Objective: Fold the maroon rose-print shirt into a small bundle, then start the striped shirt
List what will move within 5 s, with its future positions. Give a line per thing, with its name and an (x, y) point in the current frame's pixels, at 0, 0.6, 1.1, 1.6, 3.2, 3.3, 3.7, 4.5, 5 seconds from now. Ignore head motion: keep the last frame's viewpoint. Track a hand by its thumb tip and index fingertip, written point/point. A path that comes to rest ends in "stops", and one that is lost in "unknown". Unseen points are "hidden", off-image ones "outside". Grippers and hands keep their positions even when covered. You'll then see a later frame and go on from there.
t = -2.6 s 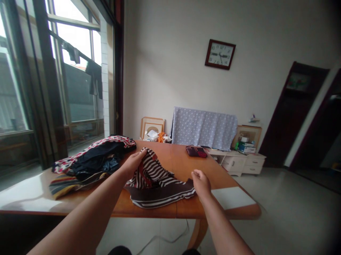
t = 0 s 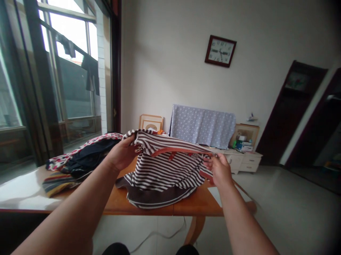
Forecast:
brown and white striped shirt: (166, 170) (164, 190) (158, 160) (156, 162) (158, 172) (159, 172) (160, 173) (168, 123) (159, 169)
left hand: (136, 136)/(142, 137) (143, 154)/(146, 160) (140, 156)/(139, 155) (126, 181)/(130, 177) (112, 180)/(108, 182) (110, 174)/(107, 176) unknown
right hand: (211, 155)/(212, 153) (199, 161)/(198, 163) (190, 166)/(192, 160) (191, 181)/(188, 177) (207, 186)/(209, 187) (213, 183)/(214, 184) (226, 181)/(224, 177) (219, 121)/(222, 120) (205, 179)/(203, 179)

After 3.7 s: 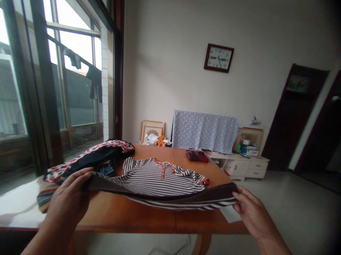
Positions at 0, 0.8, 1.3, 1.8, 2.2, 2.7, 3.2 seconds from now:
brown and white striped shirt: (161, 184) (168, 131) (159, 179) (160, 184) (162, 187) (159, 187) (159, 187)
right hand: (233, 194)/(230, 189) (222, 128)/(225, 126) (210, 191)/(207, 190) (220, 203)/(216, 204) (212, 191)/(207, 191) (192, 205)/(194, 195) (182, 188)/(185, 181)

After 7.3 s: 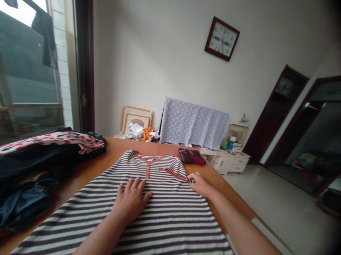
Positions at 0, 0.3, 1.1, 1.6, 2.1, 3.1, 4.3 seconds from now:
right hand: (192, 184)/(189, 181) (193, 181)/(192, 183) (176, 163)/(177, 163) (179, 160)/(177, 161) (174, 165)/(175, 162) (189, 172)/(188, 174) (153, 186)/(158, 176)

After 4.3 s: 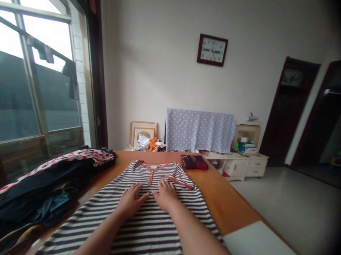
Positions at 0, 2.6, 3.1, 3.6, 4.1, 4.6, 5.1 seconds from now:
left hand: (148, 194)/(143, 185) (137, 170)/(134, 175) (137, 178)/(133, 180) (140, 175)/(138, 179) (145, 184)/(144, 179) (145, 179)/(144, 177) (109, 169)/(106, 167)

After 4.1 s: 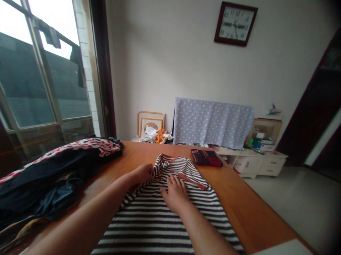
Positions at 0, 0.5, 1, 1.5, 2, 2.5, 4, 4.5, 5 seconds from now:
brown and white striped shirt: (159, 209) (157, 211) (154, 208) (156, 208) (157, 203) (151, 210) (150, 211) (152, 210) (154, 210)
left hand: (152, 180)/(152, 174) (153, 174)/(151, 172) (114, 161)/(112, 158) (135, 165)/(133, 166) (143, 159)/(142, 152) (107, 162)/(105, 161) (128, 156)/(125, 149) (140, 166)/(141, 166) (145, 172)/(140, 166)

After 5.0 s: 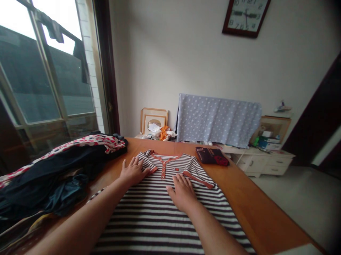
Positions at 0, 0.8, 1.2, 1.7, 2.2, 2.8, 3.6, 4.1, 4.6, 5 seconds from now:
brown and white striped shirt: (160, 208) (157, 213) (156, 214) (155, 215) (154, 215) (156, 219) (161, 206) (165, 198) stops
left hand: (151, 170)/(145, 163) (120, 178)/(121, 177) (112, 177)/(112, 178) (108, 177)/(112, 174) (121, 179)/(117, 182) (122, 180)/(117, 181) (129, 163)/(126, 168) (141, 153)/(138, 148) (146, 157)/(142, 152) (144, 157)/(144, 156)
right hand: (168, 186)/(174, 176) (169, 187)/(174, 177) (169, 188)/(173, 178) (169, 188)/(174, 178) (168, 188)/(173, 177) (190, 171)/(187, 175) (202, 169)/(201, 172) (194, 155)/(192, 156) (190, 160)/(190, 155) (194, 163)/(192, 162)

